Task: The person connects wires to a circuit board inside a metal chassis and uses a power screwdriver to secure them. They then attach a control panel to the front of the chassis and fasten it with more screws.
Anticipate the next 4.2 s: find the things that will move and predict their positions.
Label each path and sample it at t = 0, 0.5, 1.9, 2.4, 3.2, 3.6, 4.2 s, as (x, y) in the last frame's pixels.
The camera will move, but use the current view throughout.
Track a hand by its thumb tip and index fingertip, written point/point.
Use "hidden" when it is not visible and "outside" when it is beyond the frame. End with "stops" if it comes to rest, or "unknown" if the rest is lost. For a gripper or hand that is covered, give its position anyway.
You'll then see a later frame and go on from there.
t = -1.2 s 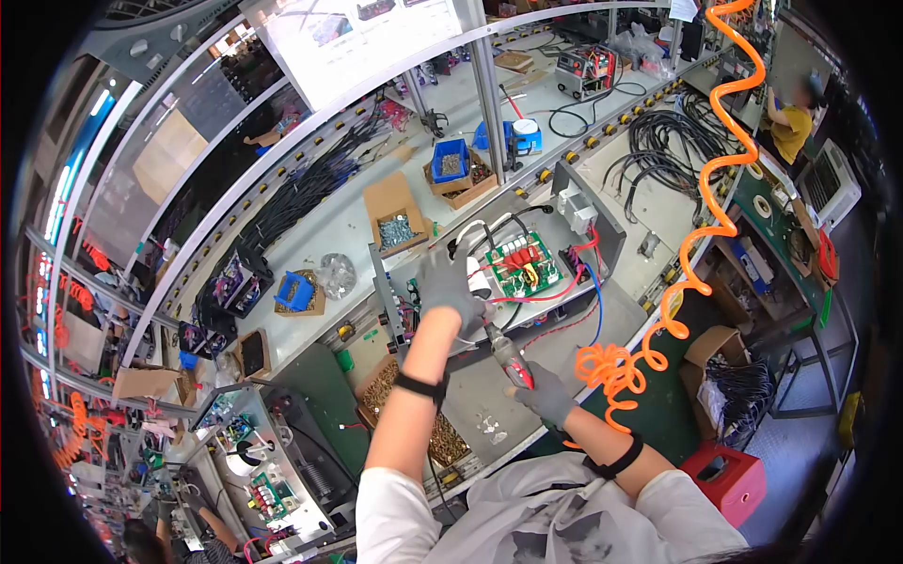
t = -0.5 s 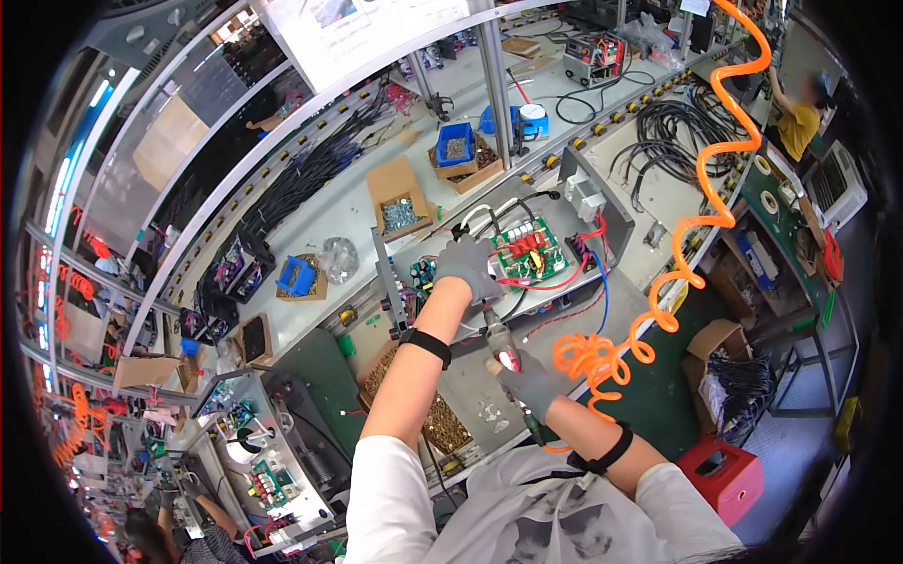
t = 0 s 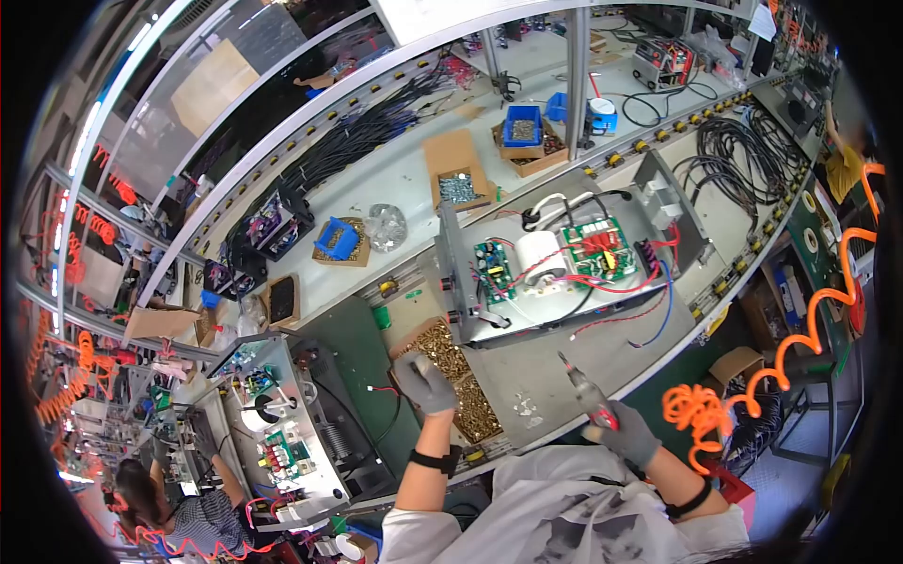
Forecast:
red and silver power screwdriver: (594, 400) (597, 417) (587, 416) (565, 436) (566, 438) (560, 431) (708, 338)
small brass screw: hidden hidden (419, 365) (491, 399) (511, 400) (504, 392) (681, 261)
left hand: (422, 359)/(419, 354) (438, 376)/(435, 373) (416, 360)/(425, 363) (485, 396)/(497, 387) (515, 409)/(520, 396) (495, 389)/(505, 376) (520, 380)/(523, 369)
right hand: (588, 434)/(599, 416) (590, 454)/(604, 438) (583, 456)/(597, 428) (569, 475)/(583, 441) (570, 479)/(589, 437) (561, 471)/(581, 435) (693, 392)/(710, 349)

